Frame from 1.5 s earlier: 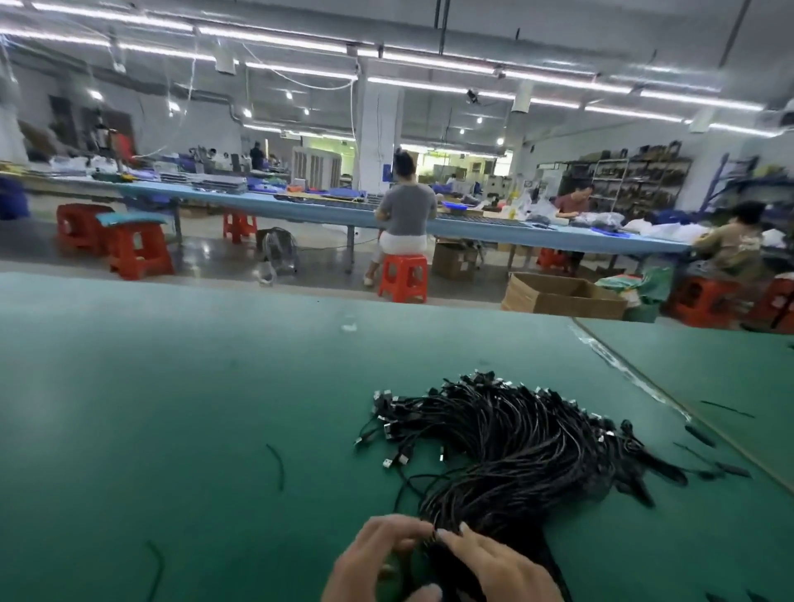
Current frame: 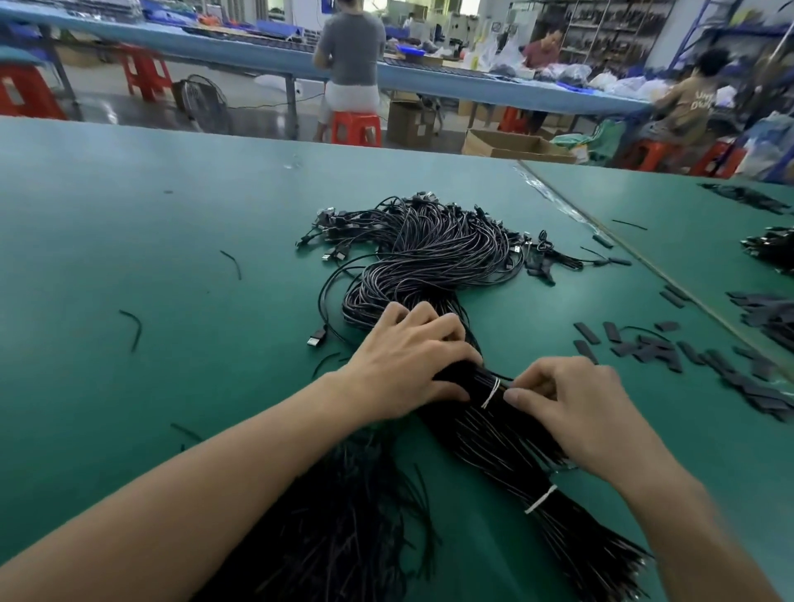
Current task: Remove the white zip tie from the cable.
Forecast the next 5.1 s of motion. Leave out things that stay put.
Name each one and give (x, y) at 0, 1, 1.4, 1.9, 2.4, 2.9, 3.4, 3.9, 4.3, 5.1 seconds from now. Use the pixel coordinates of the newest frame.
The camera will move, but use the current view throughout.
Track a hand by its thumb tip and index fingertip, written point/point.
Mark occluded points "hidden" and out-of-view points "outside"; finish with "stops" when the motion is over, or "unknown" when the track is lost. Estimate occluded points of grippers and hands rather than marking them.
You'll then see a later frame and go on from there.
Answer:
bundle of black USB cables: (422, 298) (406, 301) (406, 301) (406, 301) (412, 305) (407, 301) (405, 299) (402, 295) (402, 297) (405, 304)
pile of black twist ties: (329, 528) (263, 496) (273, 426) (275, 433) stops
black USB cable: hidden hidden hidden hidden hidden (501, 377) (471, 364) (478, 287) (407, 385) (418, 305)
left hand: (477, 391)/(487, 352) (330, 323)/(338, 322) (281, 312)/(282, 309) (338, 312)/(338, 311) (488, 392)/(488, 354) (462, 386)/(460, 349) (439, 372)/(430, 355) (457, 378)/(450, 339) (460, 371)/(451, 324) (271, 212)/(258, 204)
right hand: (503, 393)/(508, 396) (211, 594)/(227, 460) (237, 441)/(260, 341) (472, 351)/(465, 342) (507, 408)/(503, 399) (502, 409)/(516, 420) (482, 350)/(469, 347) (489, 283)/(502, 325) (472, 418)/(529, 495) (546, 392)/(572, 439)

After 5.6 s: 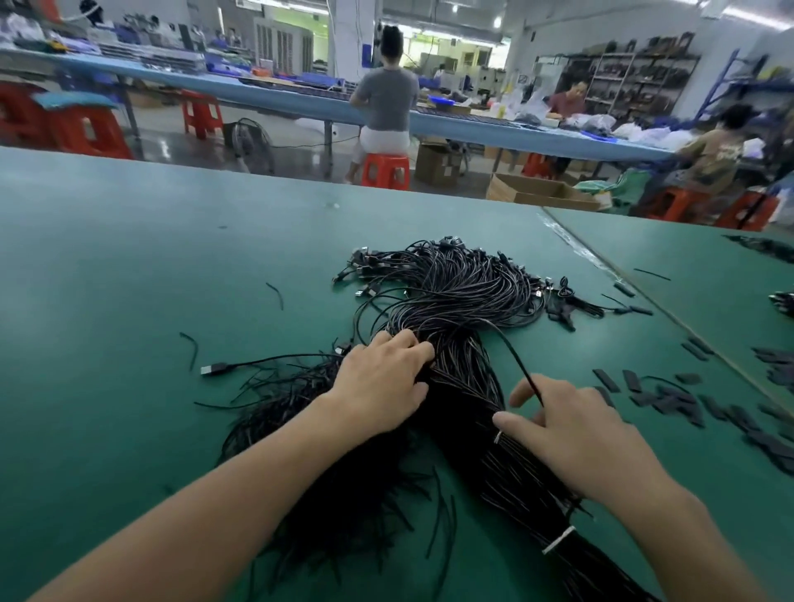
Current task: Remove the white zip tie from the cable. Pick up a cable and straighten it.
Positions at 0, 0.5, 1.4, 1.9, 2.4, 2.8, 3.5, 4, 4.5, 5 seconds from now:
bundle of black USB cables: (437, 341) (437, 339) (420, 345) (413, 329) (412, 330) (414, 332) (416, 332) (421, 337) (423, 334) (414, 328)
black USB cable: (416, 338) (399, 335) (256, 350) stops
left hand: (428, 380)/(428, 354) (395, 327)/(383, 355) (488, 463)/(494, 429) (449, 414)/(451, 393) (461, 381)/(451, 381) (460, 409)/(444, 382) (429, 426)/(457, 385) (440, 422)/(446, 389) (431, 408)/(436, 377) (477, 436)/(455, 394)
right hand: (491, 407)/(512, 412) (534, 472)/(551, 460) (484, 542)/(490, 547) (477, 428)/(479, 433) (479, 418)/(488, 432) (513, 395)/(508, 417) (473, 413)/(487, 428) (508, 464)/(542, 508) (642, 500)/(677, 536) (461, 428)/(466, 431)

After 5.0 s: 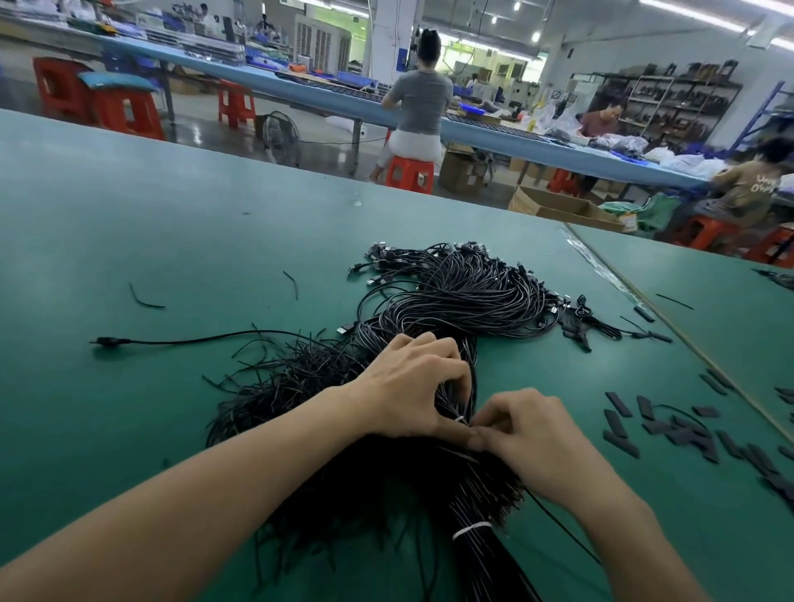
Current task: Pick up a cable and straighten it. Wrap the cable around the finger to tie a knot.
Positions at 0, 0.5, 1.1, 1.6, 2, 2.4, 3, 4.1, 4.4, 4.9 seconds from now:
bundle of black USB cables: (428, 329) (420, 346) (439, 349) (432, 345) (431, 347) (432, 342) (426, 343) (435, 345) (431, 345) (426, 343)
left hand: (481, 444)/(463, 399) (451, 407)/(444, 408) (428, 391)/(425, 393) (439, 391)/(437, 404) (433, 394)/(430, 400) (410, 372)/(408, 383) (424, 383)/(427, 391) (424, 384)/(422, 392) (419, 387)/(418, 396) (422, 389)/(426, 396)
right hand: (465, 435)/(470, 438) (475, 431)/(486, 459) (634, 520)/(614, 523) (455, 400)/(464, 400) (448, 415)/(463, 433) (652, 516)/(652, 527) (430, 404)/(437, 396) (632, 472)/(612, 461) (599, 470)/(610, 470) (433, 413)/(442, 407)

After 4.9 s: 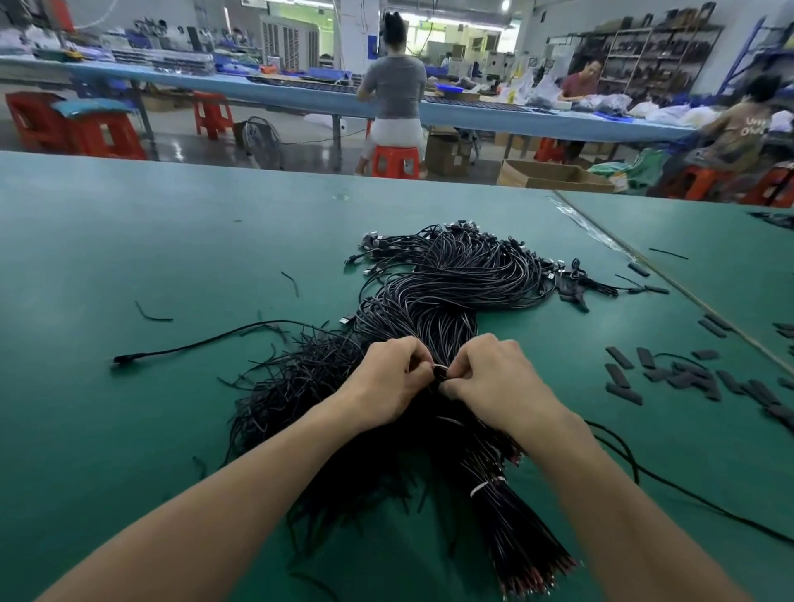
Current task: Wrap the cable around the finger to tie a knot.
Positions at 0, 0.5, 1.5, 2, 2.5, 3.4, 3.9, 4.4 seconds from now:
bundle of black USB cables: (424, 320) (424, 318) (419, 319) (422, 324) (421, 324) (405, 290) stops
black USB cable: hidden hidden (428, 371) (467, 399) (536, 339) (422, 311) (401, 335) (389, 367)
left hand: (426, 365)/(430, 370) (428, 347)/(429, 353) (412, 356)/(410, 360) (402, 363)/(401, 372) (420, 381)/(418, 377) (427, 317)/(438, 307) (402, 314)/(396, 351) (432, 385)/(448, 393)
right hand: (439, 385)/(447, 379) (451, 359)/(471, 374) (429, 370)/(434, 368) (473, 393)/(475, 404) (505, 261)/(495, 267) (412, 310)/(423, 309) (403, 333)/(394, 336) (375, 334)/(377, 340)

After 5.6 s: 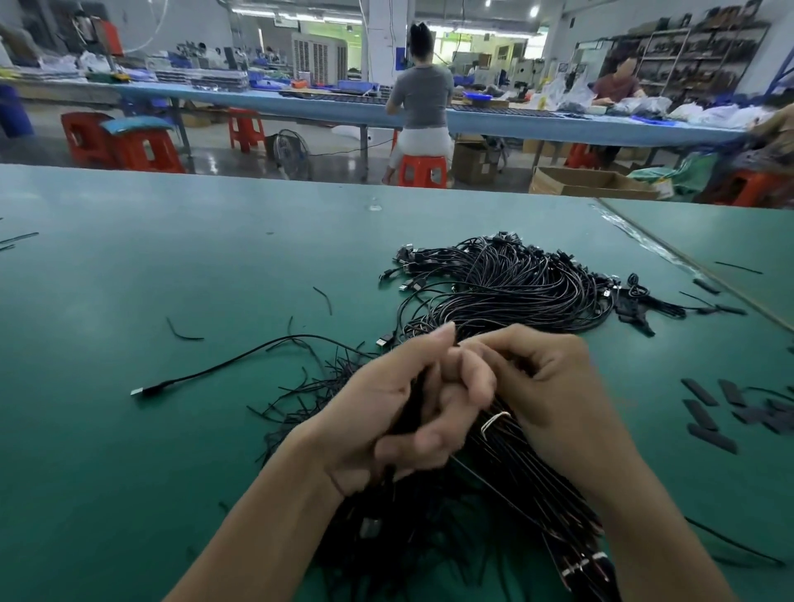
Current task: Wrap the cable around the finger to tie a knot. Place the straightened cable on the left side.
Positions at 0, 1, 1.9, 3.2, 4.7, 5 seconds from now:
black USB cable: (418, 397) (390, 388) (425, 405) (372, 357) (364, 345) (367, 344)
left hand: (456, 323)/(490, 398) (429, 304)/(445, 391) (465, 332)/(438, 428) (381, 285)/(374, 358) (363, 275)/(359, 351) (363, 279)/(354, 346)
right hand: (458, 349)/(450, 356) (447, 354)/(444, 376) (454, 393)/(458, 392) (447, 339)/(457, 359) (407, 398)/(413, 393) (458, 365)/(464, 362)

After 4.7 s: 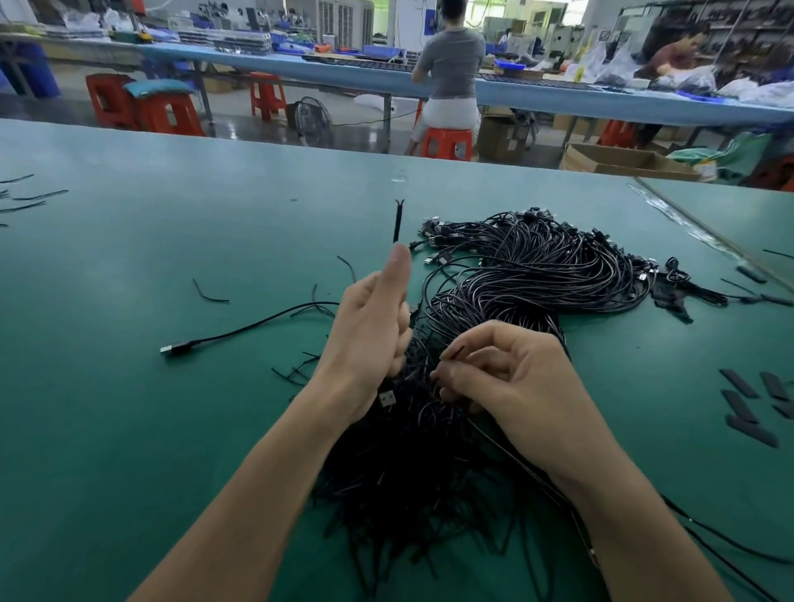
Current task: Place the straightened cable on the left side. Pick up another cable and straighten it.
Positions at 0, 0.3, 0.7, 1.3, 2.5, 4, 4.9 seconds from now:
black USB cable: (397, 310) (401, 309) (446, 319) (455, 328) (469, 373) (493, 325) (496, 333)
left hand: (399, 236)/(391, 317) (401, 240)/(387, 311) (441, 263)/(439, 347) (474, 281)/(440, 336) (478, 387)/(478, 385) (486, 298)/(509, 302) (496, 307)/(473, 267)
right hand: (437, 368)/(445, 363) (491, 338)/(499, 335) (468, 333)/(460, 328) (465, 343)/(452, 342) (461, 365)/(448, 342) (498, 309)/(488, 325) (499, 300)/(490, 313)

